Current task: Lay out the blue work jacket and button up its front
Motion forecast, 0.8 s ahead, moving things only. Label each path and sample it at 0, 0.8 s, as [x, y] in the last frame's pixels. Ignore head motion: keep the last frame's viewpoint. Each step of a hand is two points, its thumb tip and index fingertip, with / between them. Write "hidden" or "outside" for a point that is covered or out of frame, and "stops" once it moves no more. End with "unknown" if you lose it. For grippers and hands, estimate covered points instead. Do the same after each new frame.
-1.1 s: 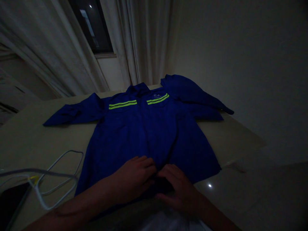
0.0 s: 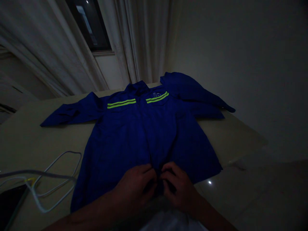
left hand: [152, 184]/[155, 185] [150, 162]/[149, 166]
right hand: [166, 181]/[160, 180] [153, 203]/[158, 190]

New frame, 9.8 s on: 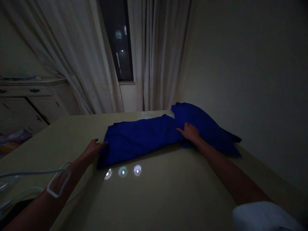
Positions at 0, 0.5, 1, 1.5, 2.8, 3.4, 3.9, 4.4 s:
blue work jacket with reflective stripes: [142, 138] [145, 139] [146, 167] [153, 175] [207, 130] [204, 138] [205, 138] [143, 122]
blue work trousers: [207, 127] [207, 127] [207, 127] [207, 127] [207, 127] [198, 110] [196, 110] [167, 126]
left hand: [111, 141]/[101, 138] [116, 134]/[112, 129] [110, 144]/[108, 144] [119, 136]/[118, 138] [190, 129]/[184, 129] [192, 133]/[177, 130] [195, 129]/[188, 127] [128, 115]/[125, 108]
right hand: [177, 129]/[185, 127] [184, 132]/[184, 130] [196, 156]/[194, 152] [197, 161]/[194, 143] [224, 124]/[231, 114] [218, 127]/[223, 132] [216, 132]/[215, 136] [125, 152]/[125, 142]

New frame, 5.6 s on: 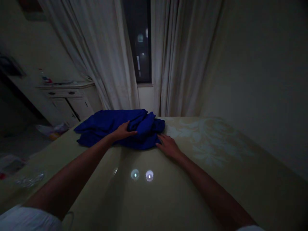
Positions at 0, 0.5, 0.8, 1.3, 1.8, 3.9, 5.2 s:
blue work jacket with reflective stripes: [130, 128] [156, 134] [176, 168] [190, 152] [213, 175] hidden [194, 190]
blue work trousers: [103, 132] [111, 130] stops
left hand: [134, 135]/[129, 123] [179, 136]/[176, 127] [141, 142]/[131, 135] [154, 134]/[152, 132] [138, 146]/[145, 148] unknown
right hand: [156, 144]/[157, 136] [212, 141]/[192, 142] [220, 160]/[218, 152] [239, 141]/[243, 132] unknown

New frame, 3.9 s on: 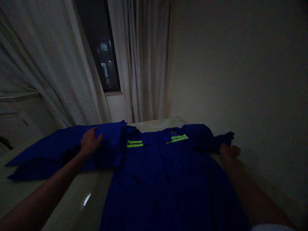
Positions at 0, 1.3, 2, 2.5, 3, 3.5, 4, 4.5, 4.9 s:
blue work jacket with reflective stripes: hidden [161, 178] [162, 185] [158, 180] [158, 180] [159, 170] [162, 175] [163, 178] [165, 183]

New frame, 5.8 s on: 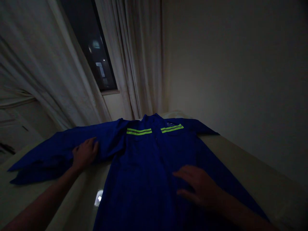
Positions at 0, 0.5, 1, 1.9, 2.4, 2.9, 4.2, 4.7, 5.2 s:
blue work jacket with reflective stripes: [159, 167] [159, 157] [159, 156] [158, 169] [160, 172] [164, 178] [161, 161] [163, 159] [163, 163]
left hand: [94, 143]/[93, 139] [103, 147]/[105, 141] [104, 147]/[105, 141] [66, 153]/[49, 151] unknown
right hand: [177, 191]/[171, 173] [156, 117]/[161, 112] [166, 119]/[165, 121] [162, 163]/[159, 152] [166, 154]/[164, 145] [193, 131]/[188, 137] [180, 130]/[183, 124] [195, 124]/[201, 122] [213, 127]/[215, 129]

